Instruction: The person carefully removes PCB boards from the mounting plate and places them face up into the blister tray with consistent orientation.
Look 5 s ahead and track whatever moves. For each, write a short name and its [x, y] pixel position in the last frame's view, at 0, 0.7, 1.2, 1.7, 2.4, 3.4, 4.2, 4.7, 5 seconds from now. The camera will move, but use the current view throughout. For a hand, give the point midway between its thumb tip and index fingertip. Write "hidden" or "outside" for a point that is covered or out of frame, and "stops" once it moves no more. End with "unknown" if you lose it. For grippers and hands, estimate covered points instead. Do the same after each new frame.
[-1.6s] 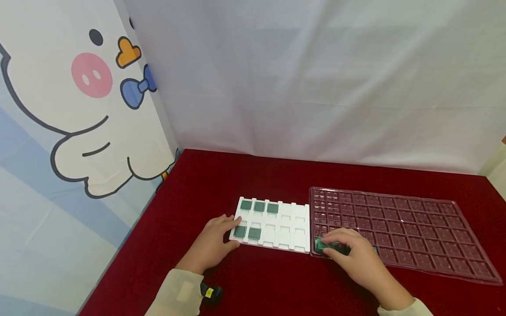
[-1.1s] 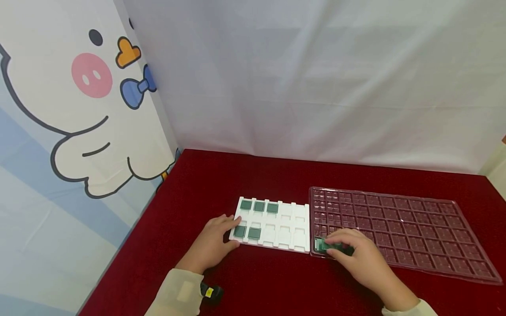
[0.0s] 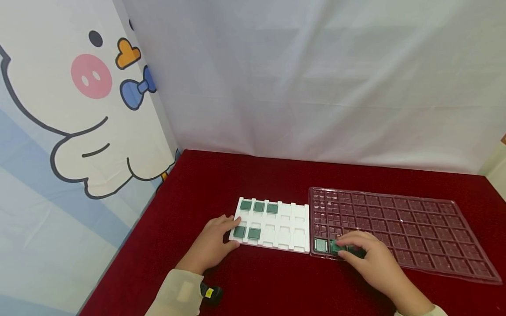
small green square PCB board: [336, 247] [346, 249] [352, 250] [354, 250] [356, 250] [366, 251] [376, 253] stops
right hand: [328, 242] [336, 244] [341, 245] [343, 246] [345, 246] [354, 246] [364, 248] stops

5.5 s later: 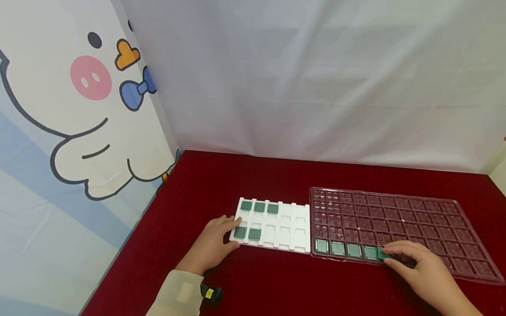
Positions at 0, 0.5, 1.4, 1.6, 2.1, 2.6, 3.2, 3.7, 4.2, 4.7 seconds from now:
right hand: [370, 250] [373, 252] [374, 252] [373, 250] [364, 247] [347, 237] [330, 227] [314, 221] [299, 214] [281, 208]

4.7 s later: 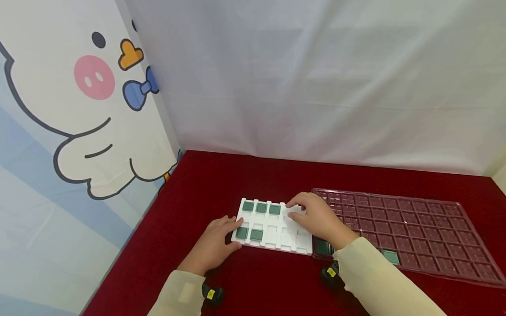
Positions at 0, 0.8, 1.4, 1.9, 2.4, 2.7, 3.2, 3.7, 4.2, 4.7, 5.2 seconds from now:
small green square PCB board: [275, 210] [275, 210] [275, 209] [275, 209] [275, 210] [276, 212] [280, 215] [283, 218] [289, 223] [295, 227] [298, 232]
right hand: [283, 209] [268, 205] [267, 208] [267, 208] [269, 209] [269, 211] [273, 213] [276, 217] [281, 222] [288, 226] [290, 231]

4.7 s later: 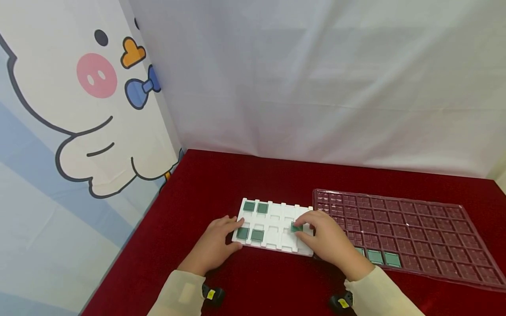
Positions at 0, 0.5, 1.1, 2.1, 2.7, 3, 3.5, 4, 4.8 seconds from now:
small green square PCB board: [296, 228] [300, 233] [309, 232] [330, 225] [326, 230] [325, 232] stops
right hand: [289, 227] [292, 232] [301, 231] [320, 223] [316, 228] [315, 230] [315, 230] [315, 230] [302, 227]

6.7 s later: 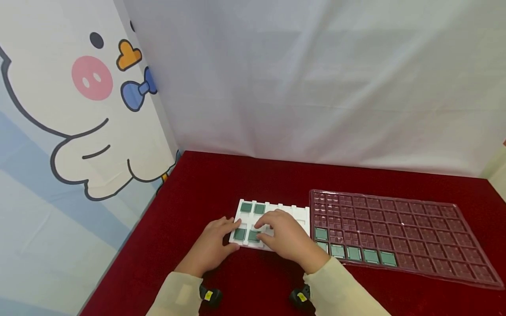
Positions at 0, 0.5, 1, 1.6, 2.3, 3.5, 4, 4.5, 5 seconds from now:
small green square PCB board: [255, 236] [255, 235] [254, 235] [255, 235] [255, 237] [261, 240] [262, 241] [266, 240] [270, 241]
right hand: [253, 228] [252, 231] [251, 234] [249, 234] [250, 235] [256, 239] [257, 240] [261, 240] [266, 241]

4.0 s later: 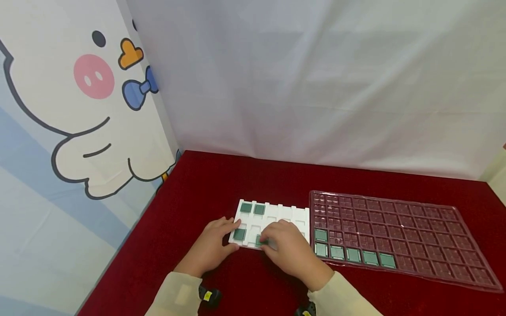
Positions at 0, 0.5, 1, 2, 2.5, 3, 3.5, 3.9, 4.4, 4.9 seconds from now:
small green square PCB board: [262, 241] [266, 240] [270, 242] [284, 242] [292, 241] [301, 243] [306, 243] [310, 243] [316, 241] [323, 239]
right hand: [257, 240] [261, 240] [266, 242] [277, 241] [286, 241] [294, 242] [299, 242] [302, 241] [307, 241] [313, 239]

